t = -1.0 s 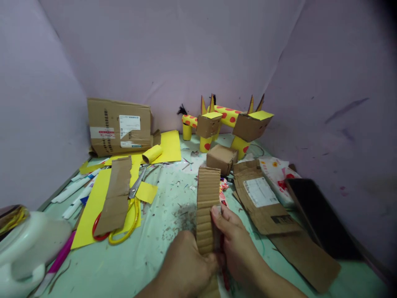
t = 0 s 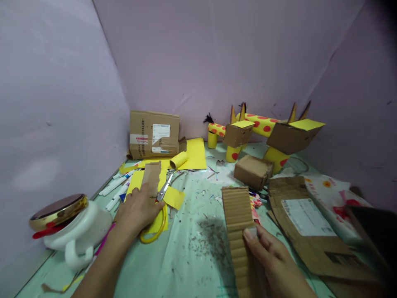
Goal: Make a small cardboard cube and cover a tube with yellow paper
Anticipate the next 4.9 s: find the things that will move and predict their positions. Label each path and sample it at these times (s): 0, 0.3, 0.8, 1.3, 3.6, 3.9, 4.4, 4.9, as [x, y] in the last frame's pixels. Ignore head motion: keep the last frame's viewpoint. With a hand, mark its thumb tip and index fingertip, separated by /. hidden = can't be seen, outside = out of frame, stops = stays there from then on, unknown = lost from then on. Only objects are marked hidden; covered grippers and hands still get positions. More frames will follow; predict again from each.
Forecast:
scissors with red and yellow handles: [159, 205] [159, 205] [157, 202] [141, 181] hidden [203, 246] [199, 248] [198, 249]
corrugated cardboard strip with red-printed tape: [247, 265] [246, 264] [247, 265] [254, 281] [280, 269] [259, 277] [260, 277] [262, 276]
cardboard strip with a white tape band: [239, 221] [237, 221] [238, 221] [235, 224] [251, 208] [232, 221] stops
plain cardboard strip with a torn edge: [150, 182] [154, 183] [129, 190] stops
left hand: [159, 200]/[149, 189] [148, 199]/[148, 188] [146, 214]/[152, 201] [147, 190]/[141, 180] unknown
right hand: [242, 226]/[232, 215] [240, 227]/[231, 218] [239, 226]/[230, 225] [239, 232]/[234, 242] [262, 217]/[258, 234] [252, 229]/[253, 251] [254, 231]/[263, 256] [252, 230]/[258, 253]

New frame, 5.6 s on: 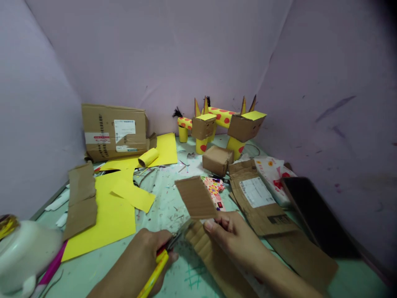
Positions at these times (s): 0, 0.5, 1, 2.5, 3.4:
scissors with red and yellow handles: [165, 252] [127, 194] [123, 207] stops
corrugated cardboard strip with red-printed tape: [217, 261] [217, 269] [205, 252] [202, 259] [135, 188]
small square cardboard offcut: [195, 197] [114, 196] stops
left hand: [173, 251]/[161, 261] [127, 200]/[121, 196] [223, 288]/[217, 283] [146, 214]/[151, 199] [123, 212]/[134, 194]
right hand: [201, 221]/[213, 240] [203, 214]/[199, 222] [209, 208]/[204, 209] [200, 211]/[193, 212] [196, 245]/[192, 210]

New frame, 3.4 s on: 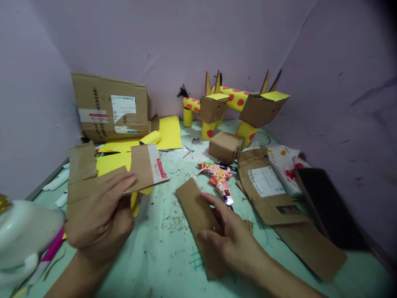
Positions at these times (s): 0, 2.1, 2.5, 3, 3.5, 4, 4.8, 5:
corrugated cardboard strip with red-printed tape: [136, 171] [193, 246] [194, 247] [193, 250] [191, 238] [188, 236] [188, 230] [187, 230]
cardboard strip with a white tape band: [202, 225] [196, 202] stops
left hand: [123, 197]/[136, 178] [185, 229]/[183, 232] [186, 230]/[182, 232] [172, 276]/[185, 278] [167, 270]/[188, 250] [171, 274]/[192, 268] [180, 263]/[179, 274] [179, 269]/[180, 279]
right hand: [202, 231]/[197, 197] [192, 243]/[189, 249] [193, 243]/[194, 252] [203, 262]/[192, 240] [214, 249]/[204, 259] [212, 264]/[197, 259] [203, 253]/[201, 259] [200, 255]/[194, 257]

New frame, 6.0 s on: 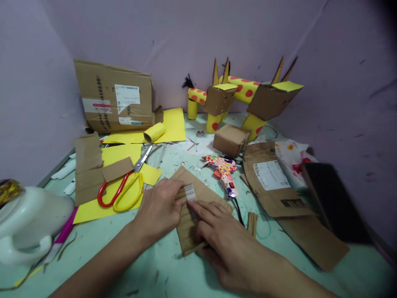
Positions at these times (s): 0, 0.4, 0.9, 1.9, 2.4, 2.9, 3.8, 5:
corrugated cardboard strip with red-printed tape: [189, 222] [191, 224] [189, 223] [189, 220] [192, 227] [190, 222] [189, 223] [192, 233]
left hand: [179, 197]/[185, 189] [182, 206]/[186, 216] [182, 208]/[186, 219] [172, 216]/[184, 192] [175, 214]/[182, 183] [175, 215]/[183, 185] stops
right hand: [206, 254]/[194, 241] [203, 253]/[187, 223] [199, 249]/[188, 223] [206, 242]/[196, 243] [214, 251]/[194, 233] [192, 259]/[189, 189] [190, 258]/[184, 211] [217, 257]/[205, 269]

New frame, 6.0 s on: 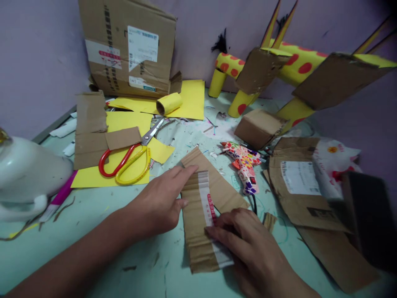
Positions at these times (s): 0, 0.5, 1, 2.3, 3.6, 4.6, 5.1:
corrugated cardboard strip with red-printed tape: [202, 220] [198, 212] [197, 206] [194, 201] [173, 167] [175, 174] [175, 174]
cardboard strip with a white tape band: [216, 185] [216, 185] [216, 185] [216, 185] [211, 180] [234, 188] [240, 171]
left hand: [182, 196]/[197, 165] [178, 242]/[201, 236] [186, 236]/[196, 237] [178, 228]/[176, 237] [170, 200]/[178, 180] [201, 238]/[222, 225] [222, 211]/[226, 180]
right hand: [232, 244]/[207, 233] [222, 232]/[206, 228] [220, 235]/[204, 224] [217, 223]/[214, 227] [235, 228]/[225, 212] [269, 217]/[265, 221] [276, 233]/[273, 234]

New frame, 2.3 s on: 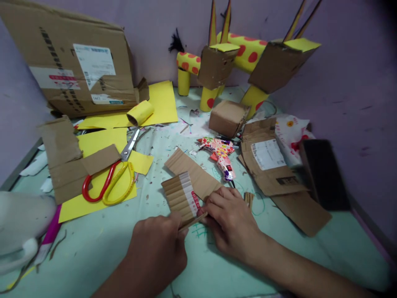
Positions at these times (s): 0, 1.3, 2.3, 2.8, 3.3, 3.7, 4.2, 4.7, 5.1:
corrugated cardboard strip with red-printed tape: [184, 201] [156, 177] [160, 182] stops
cardboard strip with a white tape band: [196, 176] [197, 177] [212, 182] [214, 166] [212, 176] [203, 216] [203, 211] [202, 209] [201, 206]
left hand: [173, 230]/[174, 238] [158, 208]/[161, 189] [190, 234]/[203, 219] [205, 205]/[204, 177] [205, 190]/[199, 175] [190, 241]/[202, 226] [185, 249]/[204, 227] [184, 246]/[206, 228] [187, 242]/[201, 237]
right hand: [206, 215]/[204, 220] [223, 214]/[212, 203] [239, 201]/[235, 206] [250, 211]/[246, 213] [249, 215]/[248, 208] [231, 237]/[208, 232] [230, 232]/[207, 224] [228, 227]/[207, 221] [224, 221]/[210, 219]

